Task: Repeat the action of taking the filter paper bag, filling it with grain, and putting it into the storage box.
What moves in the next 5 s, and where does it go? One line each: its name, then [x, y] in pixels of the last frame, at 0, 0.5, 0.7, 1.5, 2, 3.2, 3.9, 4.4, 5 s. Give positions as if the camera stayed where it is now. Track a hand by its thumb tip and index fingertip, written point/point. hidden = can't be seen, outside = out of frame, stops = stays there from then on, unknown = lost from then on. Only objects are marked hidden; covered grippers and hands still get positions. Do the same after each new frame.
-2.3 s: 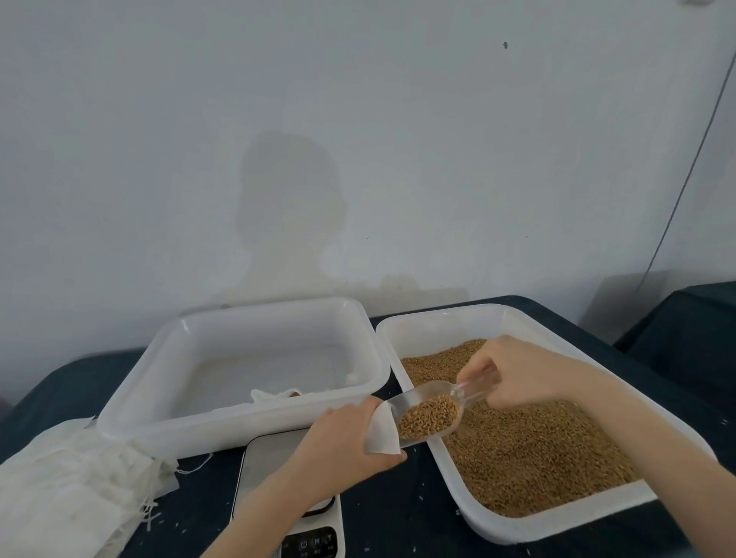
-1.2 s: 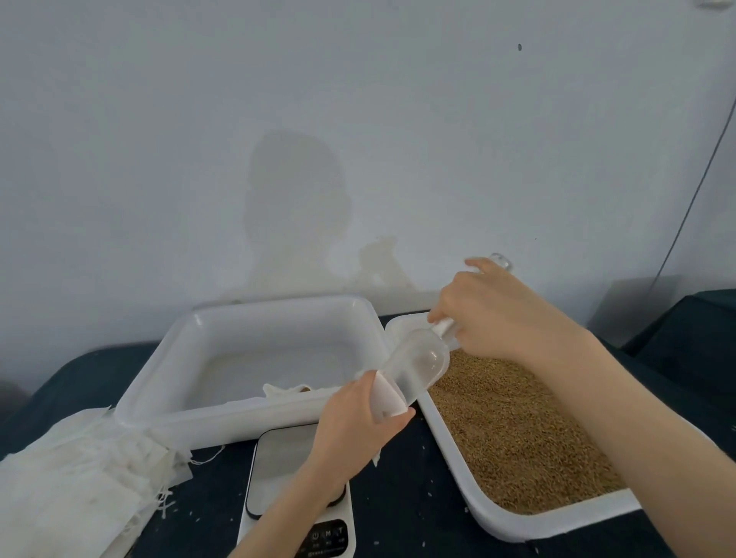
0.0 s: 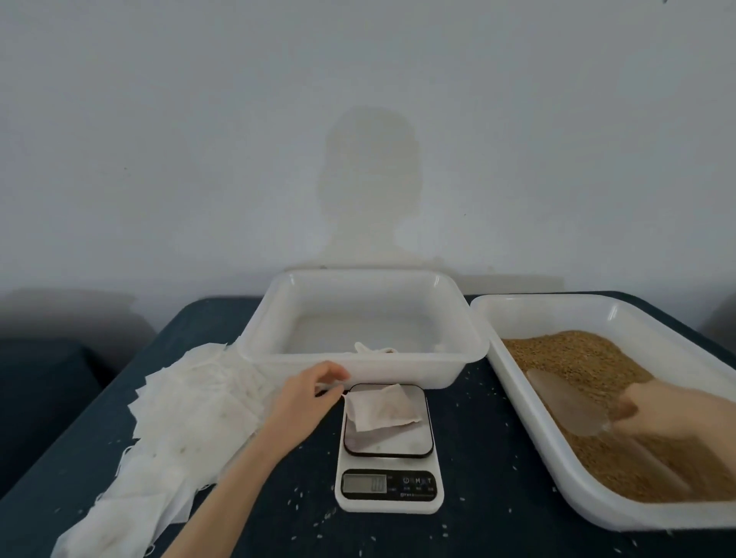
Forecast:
white filter paper bag: [382, 408] [379, 408] [380, 408] [369, 399] [327, 327] [317, 350] stops
white filter paper bag: hidden hidden hidden hidden hidden hidden [218, 381] [182, 318] [355, 409]
left hand: [340, 384]/[349, 379] [312, 380]/[325, 383] [302, 389]/[318, 392] [358, 367]/[358, 367] [304, 317]/[315, 316] [209, 368]/[222, 372] [221, 368]/[231, 368] [155, 332]/[165, 321] [334, 365]/[346, 379]
right hand: [598, 420]/[619, 418] [433, 395]/[427, 399] [416, 408]/[411, 414] [367, 368]/[368, 378] [343, 323]/[338, 325] [330, 363]/[315, 369] [327, 395]/[306, 401] [318, 402]/[299, 406] [363, 388]/[356, 396]

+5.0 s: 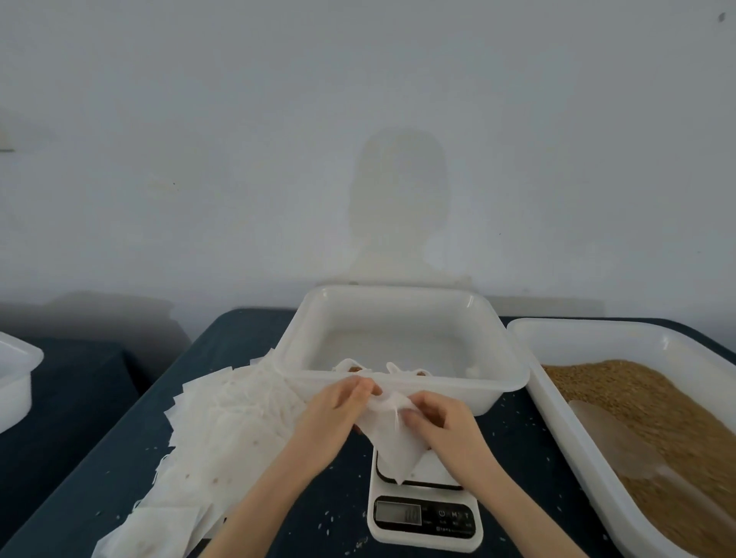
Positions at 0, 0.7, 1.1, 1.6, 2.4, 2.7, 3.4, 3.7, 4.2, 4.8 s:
clear plastic scoop: [630, 453] [630, 453] [630, 453] [630, 453] [630, 453] [630, 453] [630, 453] [630, 453] [639, 455] [659, 471]
white filter paper bag: [393, 433] [417, 413] [417, 423] [419, 421] [426, 416] [425, 427] [441, 424] [468, 413] [530, 424] [531, 432]
left hand: [373, 385]/[385, 401] [423, 408]/[410, 424] [420, 414]/[427, 421] [409, 415]/[404, 396] [416, 412]/[419, 413] [422, 413]/[427, 403] [454, 440]/[433, 431] [477, 431]/[461, 414] [531, 438]/[523, 426] [533, 449]/[514, 438]
right hand: [400, 410]/[394, 418] [415, 407]/[419, 428] [413, 408]/[416, 425] [416, 428]/[418, 422] [428, 419]/[430, 437] [417, 425]/[430, 432] [462, 419]/[460, 432] [586, 385]/[585, 397] [698, 497]/[697, 496] outside/[705, 478]

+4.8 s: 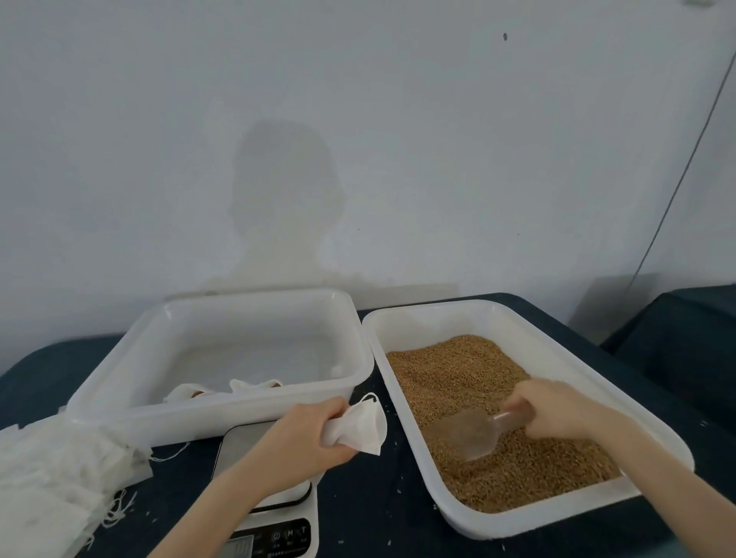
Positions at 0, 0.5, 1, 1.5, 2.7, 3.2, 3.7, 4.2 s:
clear plastic scoop: [476, 433] [480, 399] [438, 410] [414, 408] [374, 410] [357, 360] [331, 339] [395, 337]
white filter paper bag: [358, 428] [354, 424] [345, 423] [325, 424] [314, 428] [311, 400] [322, 404] [288, 410]
left hand: [358, 445]/[342, 437] [355, 444]/[342, 438] [355, 443]/[344, 430] [339, 450]/[320, 434] [344, 439]/[328, 369] [345, 406]/[311, 348] [349, 388]/[303, 342] [287, 388]/[295, 374]
right hand: [529, 429]/[507, 430] [537, 417]/[515, 416] [499, 415]/[464, 408] [472, 407]/[443, 398] [426, 413]/[406, 400] [408, 326]/[389, 329] [340, 273]/[332, 300] [435, 350]/[424, 336]

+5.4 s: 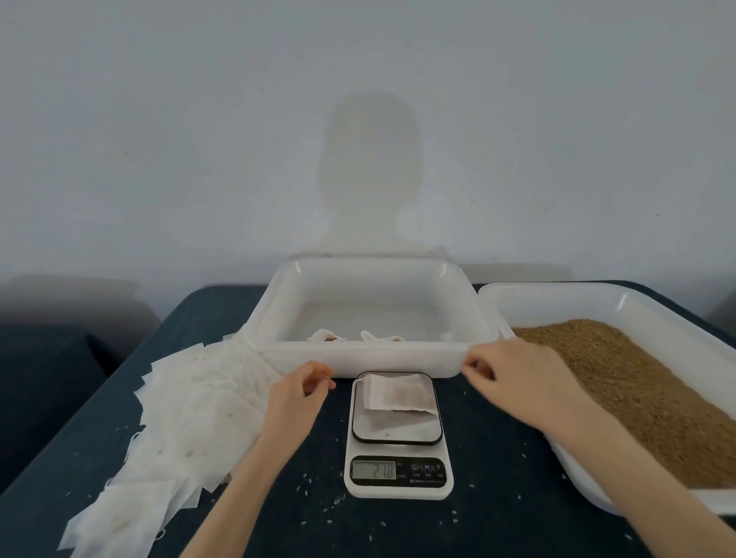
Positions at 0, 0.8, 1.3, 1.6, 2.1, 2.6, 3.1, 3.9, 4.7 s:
white filter paper bag: [399, 395] [377, 346] [360, 333] [355, 335] [344, 338] stops
white filter paper bag: hidden hidden hidden hidden hidden [237, 410] [267, 408] [315, 420] [357, 407]
left hand: [323, 382]/[334, 377] [365, 344]/[367, 308] [340, 316]/[348, 319] [333, 327]/[343, 333] [261, 340]/[262, 343] [225, 394]/[238, 386] [266, 367]/[274, 365] [331, 384]/[334, 365] [360, 429]/[352, 353]
right hand: [464, 361]/[467, 370] [393, 323]/[376, 322] [370, 318]/[359, 320] [370, 318]/[357, 326] [344, 345]/[330, 347] [295, 422]/[278, 419] [288, 381]/[281, 377] [333, 404]/[332, 417] [367, 397]/[343, 415]

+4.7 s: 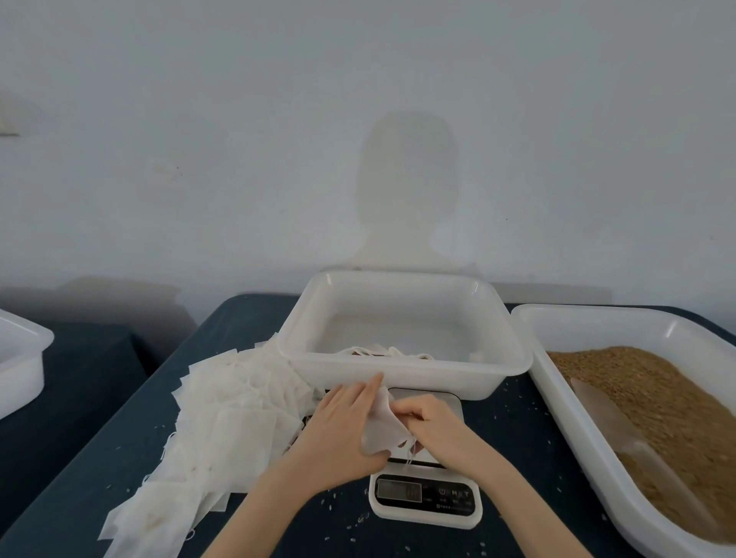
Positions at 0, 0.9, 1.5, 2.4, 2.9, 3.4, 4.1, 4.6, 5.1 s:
clear plastic scoop: [612, 426] [612, 426] [616, 426] [669, 421] [663, 458] [682, 427] [710, 458] [660, 409] [562, 385]
white filter paper bag: [385, 423] [419, 397] [503, 391] [497, 417] [507, 420] [503, 423] [506, 428] [500, 422] [462, 395]
left hand: [387, 446]/[381, 368] [417, 411]/[421, 394] [503, 406]/[499, 386] [498, 426]/[491, 418] [508, 433]/[503, 419] [504, 441]/[501, 426] [503, 449]/[505, 435] [503, 435]/[494, 427] [475, 411]/[469, 399]
right hand: [395, 414]/[371, 431] [453, 384]/[442, 382] [624, 447]/[645, 443] [714, 437]/[708, 433] outside/[719, 476] outside/[729, 452] outside [714, 450]/[681, 434] [618, 410]/[577, 376]

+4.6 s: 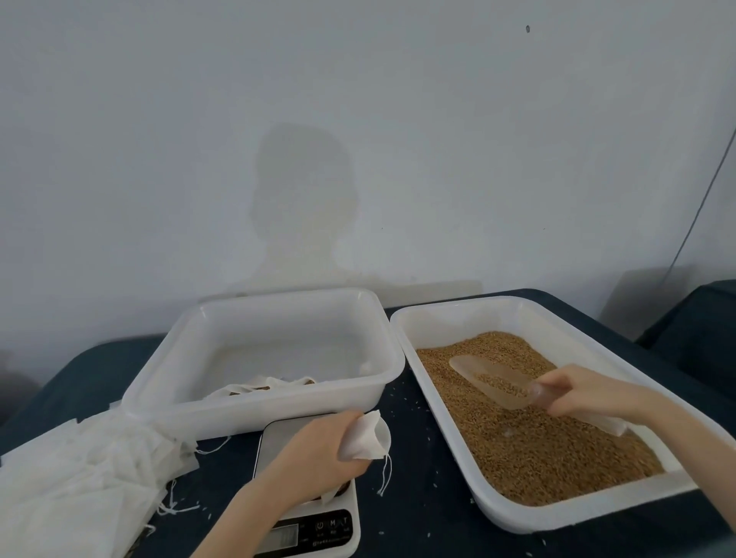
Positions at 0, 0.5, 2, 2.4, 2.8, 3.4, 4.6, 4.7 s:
clear plastic scoop: [508, 387] [417, 388] [335, 355] [342, 359] [431, 348] [499, 395] [408, 397] [404, 399]
white filter paper bag: [366, 438] [327, 419] [323, 399] [325, 400] [325, 414] [341, 425] stops
left hand: [370, 451]/[361, 445] [341, 433]/[335, 421] [346, 404]/[317, 394] [345, 407]/[323, 375] [341, 428]/[328, 383] [364, 438]/[349, 394] [364, 431]/[347, 395] [361, 432]/[346, 395]
right hand: [546, 414]/[523, 406] [463, 401]/[427, 377] [360, 311]/[337, 319] [400, 311]/[393, 330] [481, 356]/[447, 347] [529, 389]/[512, 397] [458, 401]/[421, 386] [453, 401]/[415, 386]

